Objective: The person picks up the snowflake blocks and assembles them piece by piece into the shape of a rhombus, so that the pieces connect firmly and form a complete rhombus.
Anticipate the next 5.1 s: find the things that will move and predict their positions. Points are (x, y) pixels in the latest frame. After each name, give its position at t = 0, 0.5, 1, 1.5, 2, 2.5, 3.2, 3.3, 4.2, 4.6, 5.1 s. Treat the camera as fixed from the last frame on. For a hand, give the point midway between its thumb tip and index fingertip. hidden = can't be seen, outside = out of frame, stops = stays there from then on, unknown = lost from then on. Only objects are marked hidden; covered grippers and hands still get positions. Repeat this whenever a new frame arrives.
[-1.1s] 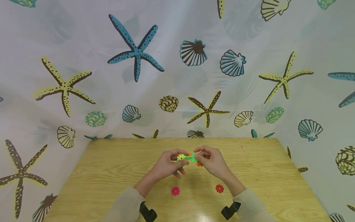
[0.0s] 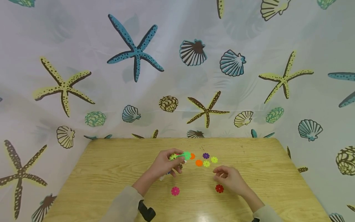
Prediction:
red snowflake block: (220, 189) (220, 189) (219, 188) (218, 188) (218, 185) (210, 167) (199, 157) (198, 157) (195, 156) stops
right hand: (200, 168) (204, 178) (205, 180) (205, 181) (204, 176) (198, 161) (189, 153) (188, 153) (183, 152) stops

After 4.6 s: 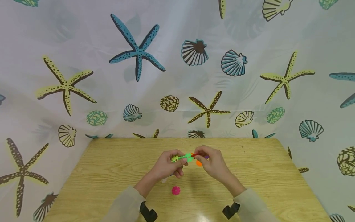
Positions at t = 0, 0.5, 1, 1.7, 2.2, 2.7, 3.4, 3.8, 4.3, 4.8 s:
green snowflake block: (189, 158) (187, 157) (185, 157) (185, 157) stops
yellow snowflake block: (207, 164) (207, 164) (207, 164) (207, 164) (207, 164) (207, 164) (207, 164) (206, 160) (201, 155) (197, 155)
right hand: (184, 151) (182, 153) (183, 153) (195, 156) (195, 158) (195, 159) (195, 159) (193, 153) (189, 148) (187, 148)

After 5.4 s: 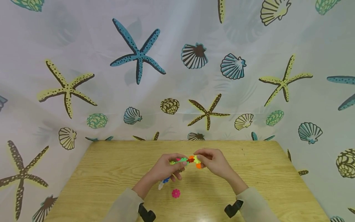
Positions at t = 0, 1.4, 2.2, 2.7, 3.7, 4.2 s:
multicolored snowflake block assembly: (174, 163) (180, 175) (177, 175) stops
green snowflake block: (184, 160) (186, 168) (181, 167) (179, 166) stops
red snowflake block: (190, 160) (190, 162) (184, 160) (182, 159) stops
yellow snowflake block: (197, 159) (194, 159) (188, 155) (185, 153) (184, 152) (182, 152)
left hand: (177, 156) (180, 156) (177, 152) (174, 150) (173, 147) (172, 147)
right hand: (185, 151) (184, 151) (186, 149) (190, 155) (189, 159) (189, 160)

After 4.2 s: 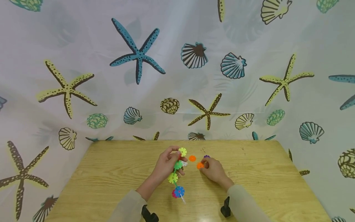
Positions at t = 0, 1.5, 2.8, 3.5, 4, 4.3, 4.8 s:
multicolored snowflake block assembly: (176, 173) (176, 173) (181, 175) (183, 175) (181, 175) (179, 174) (178, 174)
orange snowflake block: (200, 166) (193, 158) (190, 159) (190, 159) (189, 158) stops
right hand: (189, 160) (183, 156) (182, 158) (182, 159) (179, 158) (180, 156) (193, 152)

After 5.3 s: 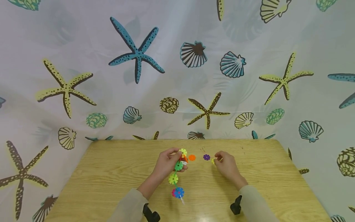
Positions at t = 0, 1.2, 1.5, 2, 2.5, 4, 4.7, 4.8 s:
yellow snowflake block: (214, 161) (215, 161) (215, 161) (211, 162) (202, 163) (190, 163) stops
right hand: (202, 154) (203, 156) (202, 157) (200, 155) (191, 156) (180, 157) stops

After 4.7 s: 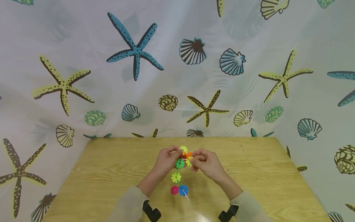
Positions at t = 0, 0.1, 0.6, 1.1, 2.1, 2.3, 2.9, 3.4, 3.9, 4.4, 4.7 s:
red snowflake block: (183, 157) (182, 157) (182, 157) (179, 156) (177, 156) (177, 156) (175, 157) (174, 158) (173, 158) hidden hidden
yellow snowflake block: (184, 150) (184, 150) (183, 150) (180, 149) (177, 149) (176, 149) (173, 150) (173, 151) (168, 151) (166, 153) (164, 153)
orange snowflake block: (186, 156) (186, 156) (185, 156) (183, 155) (181, 154) (180, 154) (178, 154) (177, 154) (175, 154) (173, 153) (171, 153)
yellow snowflake block: (189, 162) (189, 161) (188, 162) (186, 160) (186, 159) (184, 159) (183, 158) (182, 158) (181, 157) (179, 154) (177, 153)
left hand: (174, 147) (174, 146) (173, 146) (170, 144) (169, 144) (168, 145) (165, 145) stops

